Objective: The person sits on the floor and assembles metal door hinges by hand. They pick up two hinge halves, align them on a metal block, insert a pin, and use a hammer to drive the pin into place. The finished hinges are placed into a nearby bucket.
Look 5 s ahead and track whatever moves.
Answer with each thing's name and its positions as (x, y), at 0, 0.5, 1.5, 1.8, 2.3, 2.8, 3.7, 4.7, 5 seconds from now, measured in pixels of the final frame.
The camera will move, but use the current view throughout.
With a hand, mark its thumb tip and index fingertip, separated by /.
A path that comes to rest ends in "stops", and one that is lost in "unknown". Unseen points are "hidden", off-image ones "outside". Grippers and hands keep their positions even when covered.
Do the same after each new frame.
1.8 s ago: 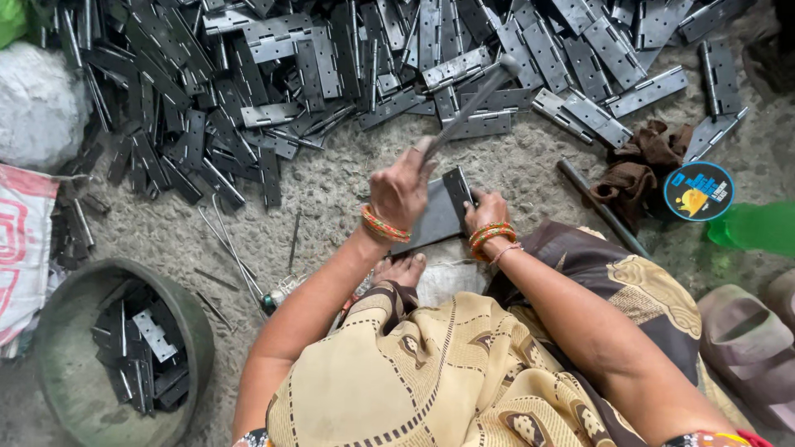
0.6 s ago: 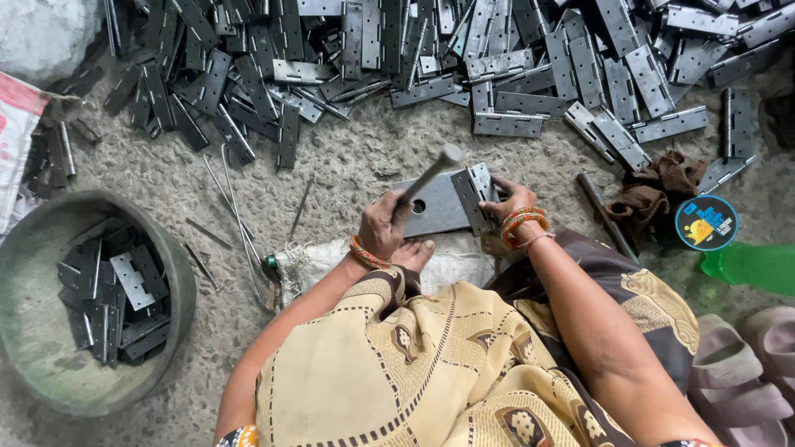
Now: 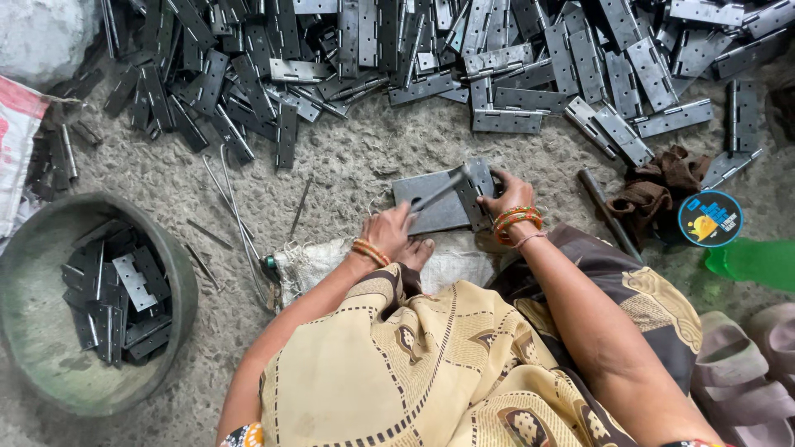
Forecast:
long steel bolt used as a hammer: (434, 196) (436, 202) (419, 206) (414, 207) (380, 172) (452, 176) (435, 132) (349, 176) (346, 174)
dark steel door hinge: (477, 192) (479, 190) (487, 187) (482, 187) (464, 179) (463, 181) (466, 178) (466, 192) (459, 201)
left hand: (414, 216)/(406, 218) (424, 238)/(404, 232) (397, 232)/(388, 228) (394, 232)/(386, 231) (382, 201)/(384, 209) (450, 208)/(445, 201) (426, 184)/(424, 173) (332, 201)/(323, 197) (367, 202)/(360, 196)
right hand: (480, 200)/(493, 170) (481, 198)/(492, 171) (492, 191)/(497, 180) (487, 183)/(488, 171) (472, 181)/(474, 169) (473, 186)/(468, 171) (474, 184)/(474, 165) (471, 185)/(475, 174) (467, 186)/(470, 183)

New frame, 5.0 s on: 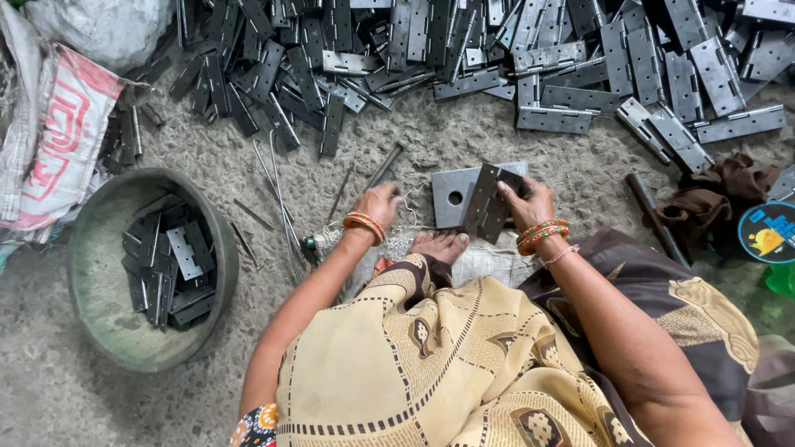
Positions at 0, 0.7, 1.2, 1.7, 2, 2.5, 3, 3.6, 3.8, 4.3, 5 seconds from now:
long steel bolt used as a hammer: (381, 171) (375, 184) (375, 184) (375, 184) (375, 184) (375, 184) (375, 184) (375, 184) (389, 172) (401, 171) (404, 167)
dark steel door hinge: (492, 201) (492, 199) (496, 194) (496, 194) (496, 194) (496, 194) (496, 194) (502, 193) (513, 181) (494, 166) (467, 178)
dark steel door hinge: (332, 125) (332, 125) (332, 125) (343, 135) (337, 137) (356, 150) (388, 152) (424, 88) stops
left hand: (399, 197)/(394, 192) (456, 232)/(457, 215) (338, 152)/(319, 136) (346, 153)/(333, 137) (346, 153)/(335, 144) (355, 162)/(346, 165) (389, 164)/(386, 157) (439, 196)/(442, 193) (384, 196)/(381, 191) (386, 200)/(372, 181) (384, 199)/(373, 185)
right hand: (501, 186)/(503, 184) (500, 192)/(518, 172) (532, 185)/(537, 175) (534, 189)/(538, 178) (529, 188)/(532, 177) (518, 185)/(520, 175) (513, 183)/(515, 173) (511, 180)/(515, 177) (522, 172)/(525, 172) (496, 168)/(496, 165) (476, 182)/(475, 166)

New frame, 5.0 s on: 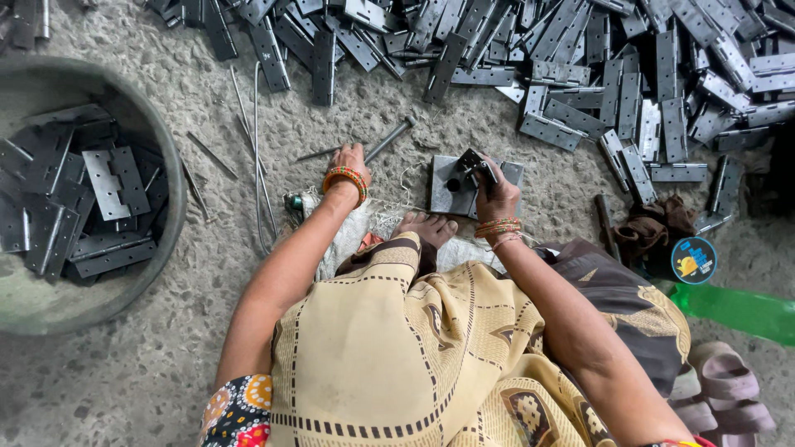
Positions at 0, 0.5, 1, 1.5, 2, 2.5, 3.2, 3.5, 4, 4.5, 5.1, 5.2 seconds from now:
dark steel door hinge: (473, 169) (496, 175) (492, 190) (502, 167) stops
dark steel door hinge: (445, 67) (445, 67) (445, 67) (445, 67) (445, 67) (445, 67) (426, 90) (464, 65) (452, 153) (457, 131) (454, 131) (448, 151)
left hand: (367, 171)/(357, 154) (367, 171)/(358, 155) (365, 170)/(355, 154) (368, 165)/(362, 151) (404, 129)/(400, 114) (424, 95)/(404, 46) (406, 105)/(408, 101) (424, 96)/(431, 82) (422, 177)/(416, 163) (426, 158)/(418, 150) (425, 168)/(415, 152) (416, 179)/(408, 168)
right hand: (480, 174)/(484, 158) (512, 160)/(511, 162) (516, 178)/(521, 170) (538, 187)/(536, 180) (536, 169)/(532, 161) (536, 160)/(530, 155) (530, 164)/(525, 159) (530, 164)/(524, 159) (527, 168)/(522, 162) (497, 180)/(493, 173) (481, 191)/(480, 181) (478, 193)/(479, 182)

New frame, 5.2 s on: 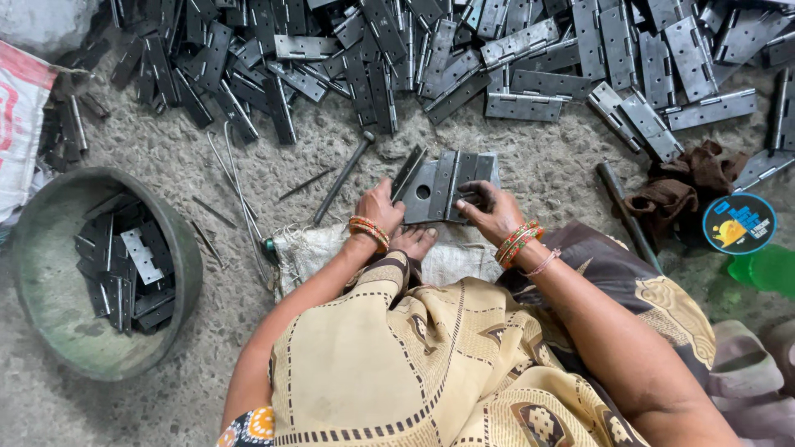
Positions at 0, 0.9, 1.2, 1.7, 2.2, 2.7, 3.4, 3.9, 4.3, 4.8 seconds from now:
long steel bolt used as a hammer: (342, 179) (342, 179) (342, 179) (342, 179) (342, 179) (342, 179) (359, 160) (374, 157) (370, 153) (352, 95)
dark steel door hinge: (407, 174) (460, 190) (464, 190) (456, 199) (450, 184) (445, 212) (475, 187) (448, 154) (442, 152) (434, 157)
left hand: (399, 199)/(390, 190) (446, 215)/(439, 192) (441, 209)/(436, 197) (432, 204)/(433, 198) (433, 222)/(434, 211) (409, 185)/(416, 166) (349, 189)/(334, 178) (355, 190)/(351, 179) (358, 184)/(352, 177) (343, 137)/(348, 138)
right hand: (460, 202)/(462, 189) (462, 188)/(467, 182) (455, 198)/(462, 181) (460, 198)/(459, 194) (461, 191)/(460, 182) (467, 182)/(453, 192) (478, 184)/(480, 175) (455, 152)/(463, 145) (451, 154)/(452, 149) (444, 160)/(440, 149)

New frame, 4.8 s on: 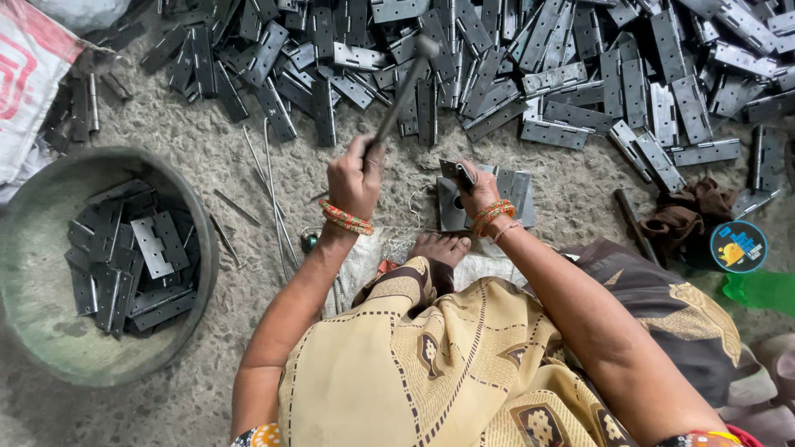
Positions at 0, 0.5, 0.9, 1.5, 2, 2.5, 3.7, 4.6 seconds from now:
long steel bolt used as a hammer: (397, 106) (448, 171) (364, 90) (366, 84) (435, 115) (428, 164) (392, 169) (396, 173)
dark steel door hinge: (457, 174) (459, 180) (455, 175) (454, 176) (457, 178) (456, 177) (515, 184) (516, 200)
left hand: (376, 145)/(378, 147) (429, 191)/(426, 193) (374, 163)/(382, 139) (381, 164)/(380, 135) (407, 168)/(406, 154) (411, 197)/(407, 196) (395, 194)/(390, 188) (395, 202)/(383, 199)
right hand: (456, 180)/(454, 169) (456, 179)/(452, 167) (454, 180)/(452, 170) (455, 181)/(451, 170) (455, 179)/(451, 171) (459, 183)/(456, 170) (494, 185)/(522, 175) (512, 199)/(524, 191)

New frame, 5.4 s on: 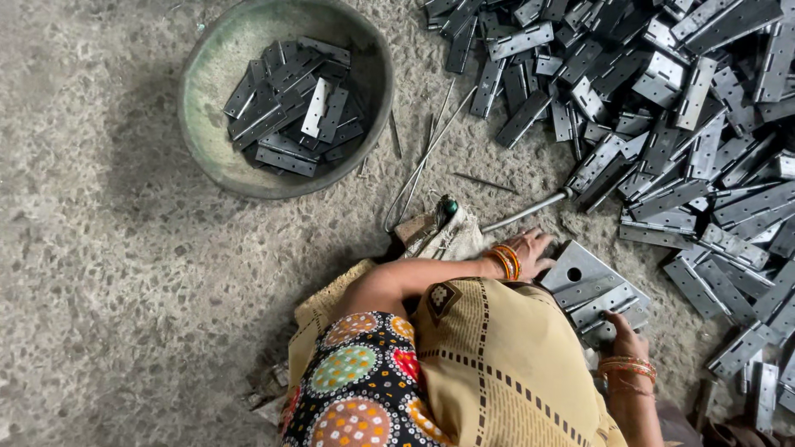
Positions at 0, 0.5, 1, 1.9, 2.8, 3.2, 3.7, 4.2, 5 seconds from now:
dark steel door hinge: (586, 293) (582, 269) (557, 212) hidden hidden hidden hidden hidden hidden
dark steel door hinge: (611, 314) (614, 295) (586, 224) hidden hidden hidden hidden hidden hidden
left hand: (555, 263)/(548, 238) (565, 285)/(555, 280) (542, 245)/(550, 233) (428, 170)/(432, 170) (636, 164)/(634, 167) outside outside (647, 244)/(650, 239) (614, 252)/(615, 244)
right hand: (610, 312)/(612, 327) (593, 296)/(599, 297) (573, 232)/(586, 211) (703, 355)/(714, 334) (686, 335)/(702, 326) (715, 336)/(725, 327) (722, 357)/(729, 345) (687, 361)/(689, 351) outside

